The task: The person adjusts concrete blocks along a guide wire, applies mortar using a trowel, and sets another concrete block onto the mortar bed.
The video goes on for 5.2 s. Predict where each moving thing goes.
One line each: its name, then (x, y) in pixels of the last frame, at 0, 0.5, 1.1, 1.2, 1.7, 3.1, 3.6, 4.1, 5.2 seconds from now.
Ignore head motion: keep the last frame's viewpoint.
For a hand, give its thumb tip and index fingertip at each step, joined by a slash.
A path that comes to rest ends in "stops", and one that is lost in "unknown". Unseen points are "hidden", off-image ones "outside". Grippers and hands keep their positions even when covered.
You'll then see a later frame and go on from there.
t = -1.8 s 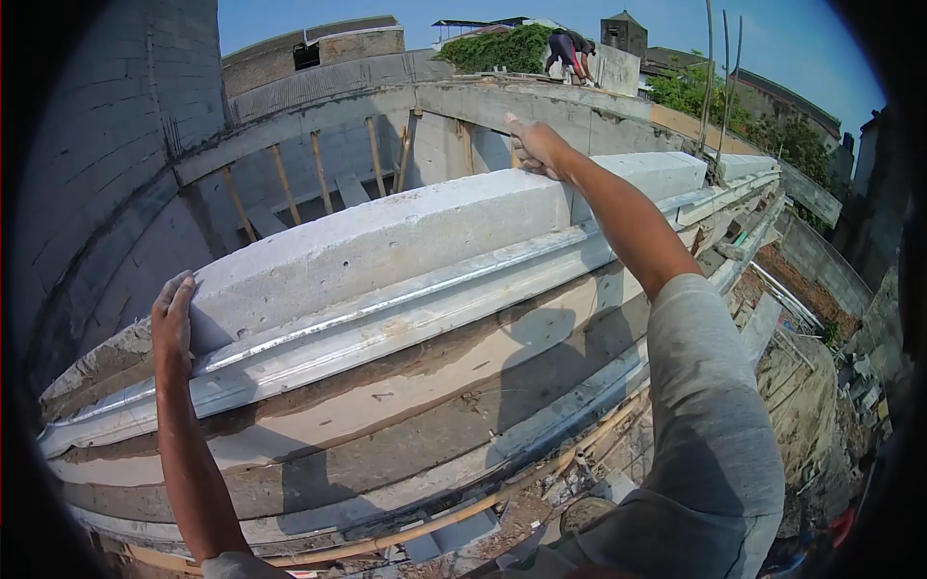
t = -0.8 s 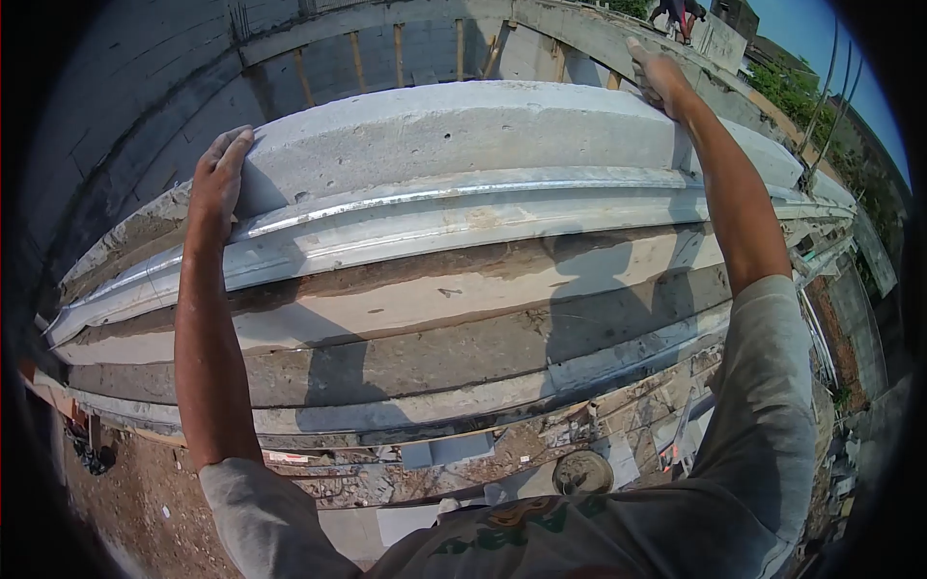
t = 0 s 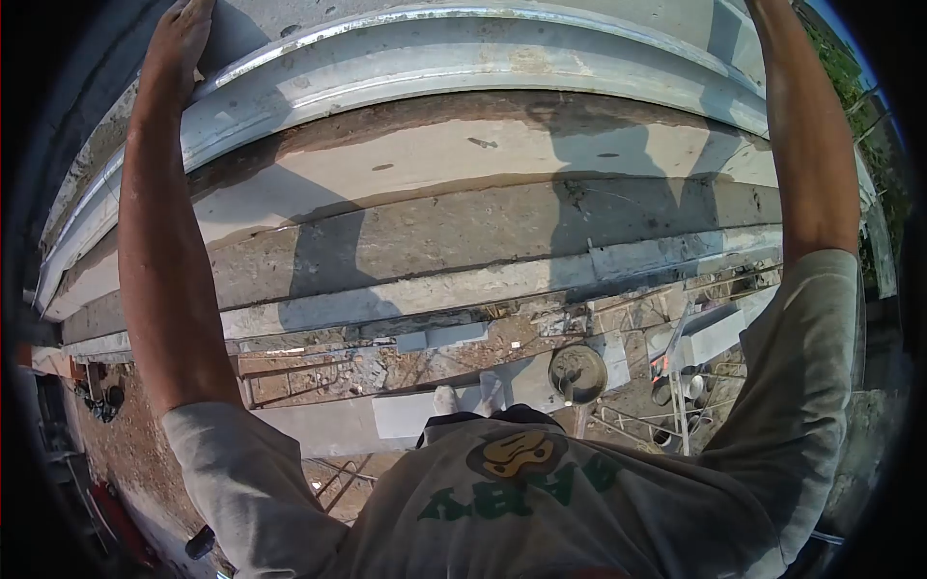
long white concrete block: (435, 4) outside outside outside outside outside outside outside outside
thin metal tie wire: (616, 195) (616, 195) (616, 195) (700, 199) (706, 207) (772, 93) outside outside outside
right hand: outside outside (675, 185)/(686, 163) (656, 216)/(668, 204) (654, 235)/(660, 231) (813, 96)/(810, 85) unknown

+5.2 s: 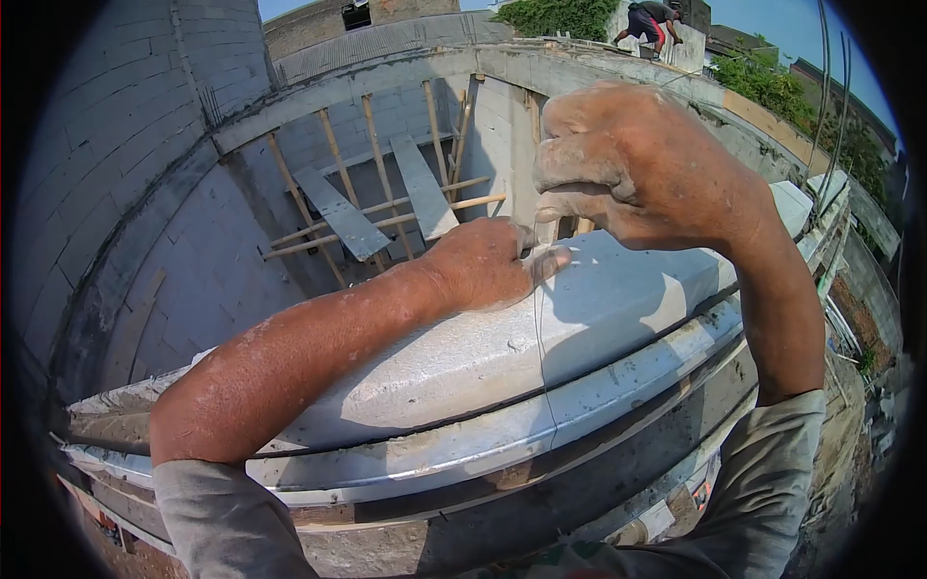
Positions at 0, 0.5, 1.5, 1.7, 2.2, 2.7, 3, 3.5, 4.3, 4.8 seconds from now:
long white concrete block: (485, 347) (526, 333) (455, 344) (439, 345) (392, 367) stops
thin metal tie wire: (539, 330) (581, 315) (555, 322) (516, 341) (413, 355) (417, 341) (416, 337) (422, 340) (418, 339) (420, 346)
left hand: (568, 262)/(522, 269) (665, 259)/(689, 229) (394, 305)/(370, 306) (392, 304)/(365, 312) (362, 300)/(364, 324) (376, 292)/(361, 305) (368, 290)/(359, 298) (359, 290)/(343, 291) (361, 289)/(342, 308) (363, 285)/(343, 299)
right hand: (568, 198)/(563, 168) (635, 212)/(628, 174) (595, 206)/(607, 177) (553, 227)/(558, 185) (370, 271)/(371, 252) (372, 275)/(381, 270) (384, 283)/(380, 286) (379, 287)/(372, 283) (387, 279)/(364, 283) (389, 281)/(377, 284)

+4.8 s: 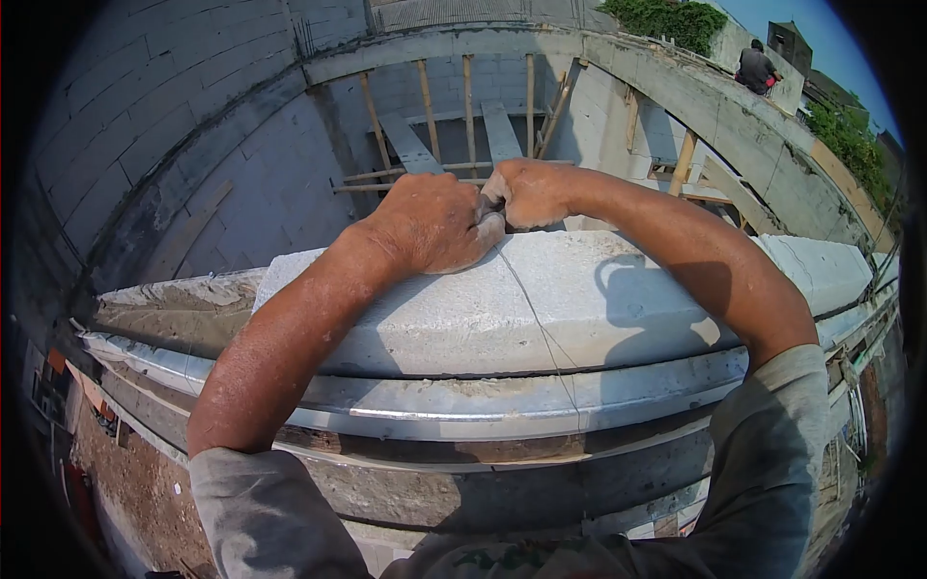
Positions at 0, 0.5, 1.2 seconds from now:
left hand: (491, 222)/(461, 232) (511, 222)/(480, 241) (509, 213)/(465, 238)
right hand: (510, 226)/(493, 228) (521, 233)/(504, 230) (543, 236)/(533, 232)

